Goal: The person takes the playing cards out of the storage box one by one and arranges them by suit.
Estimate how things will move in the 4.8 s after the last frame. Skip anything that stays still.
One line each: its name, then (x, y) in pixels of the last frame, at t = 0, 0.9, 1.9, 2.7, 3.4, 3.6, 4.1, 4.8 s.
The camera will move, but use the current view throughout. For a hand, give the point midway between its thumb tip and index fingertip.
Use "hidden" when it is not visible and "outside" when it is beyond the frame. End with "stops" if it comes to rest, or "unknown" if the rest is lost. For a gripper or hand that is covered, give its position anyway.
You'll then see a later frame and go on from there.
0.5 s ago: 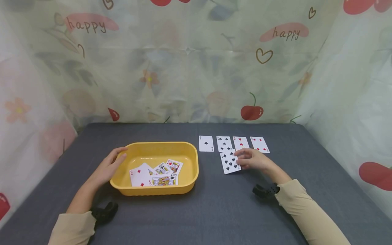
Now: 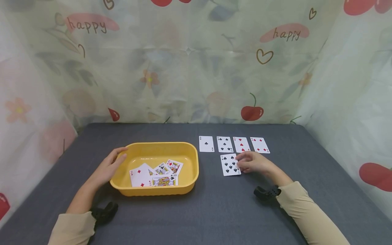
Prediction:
right hand: (235, 161) (214, 148) (162, 151) (159, 167) (163, 175) stops

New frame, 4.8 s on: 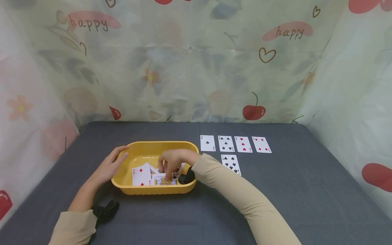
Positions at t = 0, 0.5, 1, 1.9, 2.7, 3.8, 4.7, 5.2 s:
king of spades card: (165, 180) (167, 173) (172, 162) (200, 150) (225, 157) (239, 191) stops
right hand: (166, 173) (167, 163) (174, 151) (203, 141) (226, 148) (240, 176) (239, 175) (219, 158)

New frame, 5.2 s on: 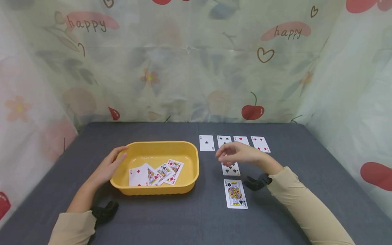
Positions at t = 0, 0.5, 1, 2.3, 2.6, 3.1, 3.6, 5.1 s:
two of diamonds card: (138, 176) (138, 176) (138, 176) (138, 176) (139, 176) (138, 175) (142, 170) (186, 152)
right hand: (218, 158) (185, 149) (163, 148) (147, 167) (147, 168) (149, 166) (149, 156) (190, 137)

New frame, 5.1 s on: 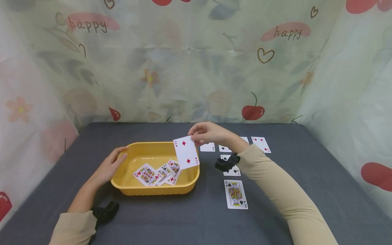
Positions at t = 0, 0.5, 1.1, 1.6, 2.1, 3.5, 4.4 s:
two of diamonds card: (186, 152) (216, 149) (246, 153) (267, 159) (272, 164) hidden (270, 164)
right hand: (191, 137) (220, 136) (248, 141) (267, 148) (270, 153) (216, 144) (158, 147)

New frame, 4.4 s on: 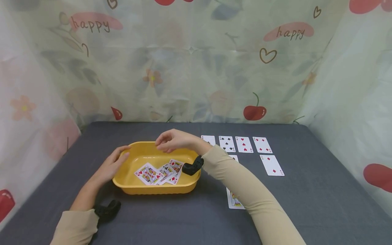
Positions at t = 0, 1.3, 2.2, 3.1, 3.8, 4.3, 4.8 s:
king of hearts card: (149, 174) (149, 176) (150, 174) (167, 159) (182, 152) (198, 149) (219, 147)
right hand: (159, 146) (150, 167) (155, 162) (168, 144) (186, 137) (203, 134) (223, 134)

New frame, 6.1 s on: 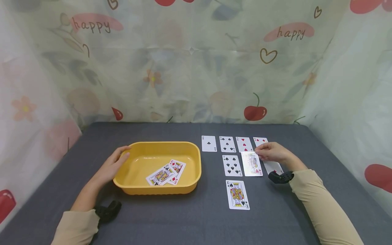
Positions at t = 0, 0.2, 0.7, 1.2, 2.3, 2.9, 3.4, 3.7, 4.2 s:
right hand: (253, 151) (253, 152) (253, 153) (241, 146) (185, 141) (161, 154) (159, 163) (161, 168) (165, 171)

